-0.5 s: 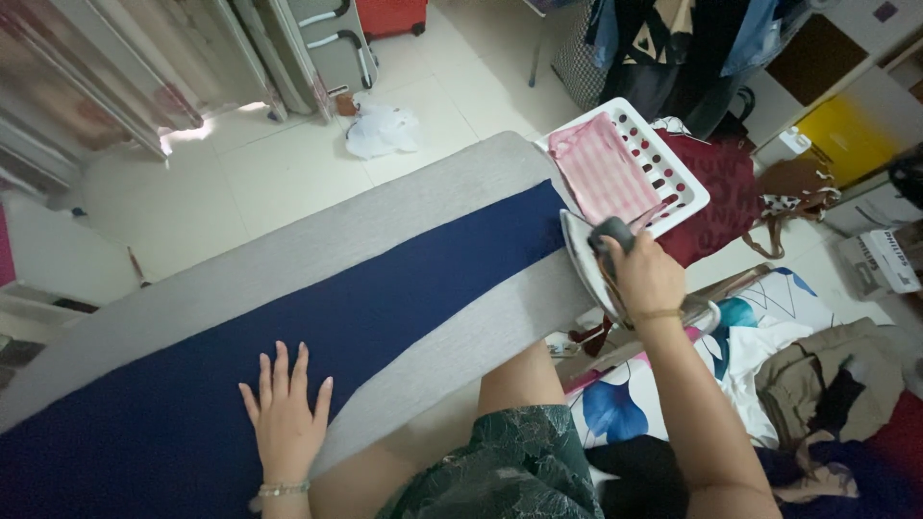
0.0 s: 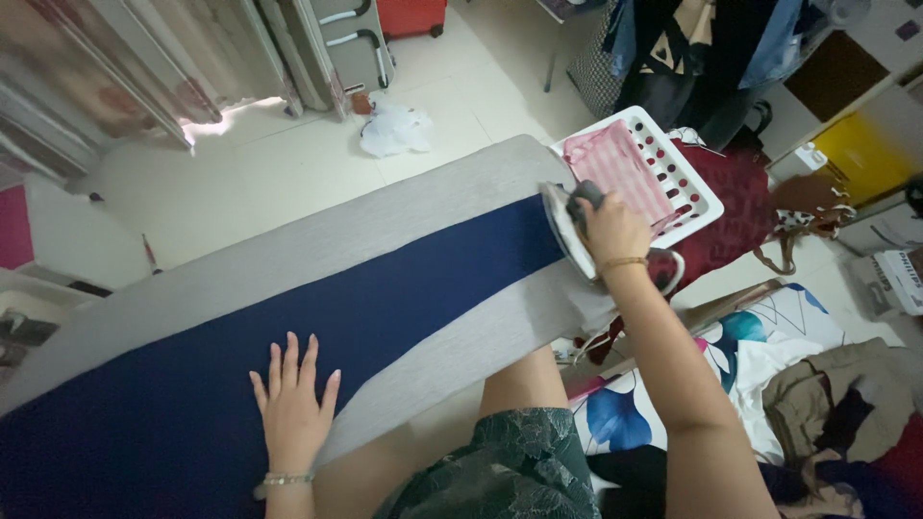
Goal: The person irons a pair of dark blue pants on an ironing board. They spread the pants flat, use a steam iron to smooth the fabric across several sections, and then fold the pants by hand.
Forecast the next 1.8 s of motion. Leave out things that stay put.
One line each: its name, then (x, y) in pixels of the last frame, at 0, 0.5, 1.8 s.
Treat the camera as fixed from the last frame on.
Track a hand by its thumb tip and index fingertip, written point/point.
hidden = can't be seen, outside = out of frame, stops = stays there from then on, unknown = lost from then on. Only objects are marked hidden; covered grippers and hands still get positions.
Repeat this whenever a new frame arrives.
white and gray steam iron: (573, 226) (560, 242) (502, 206)
right hand: (577, 200)/(605, 217) (556, 235)/(583, 229) (489, 197)/(526, 184)

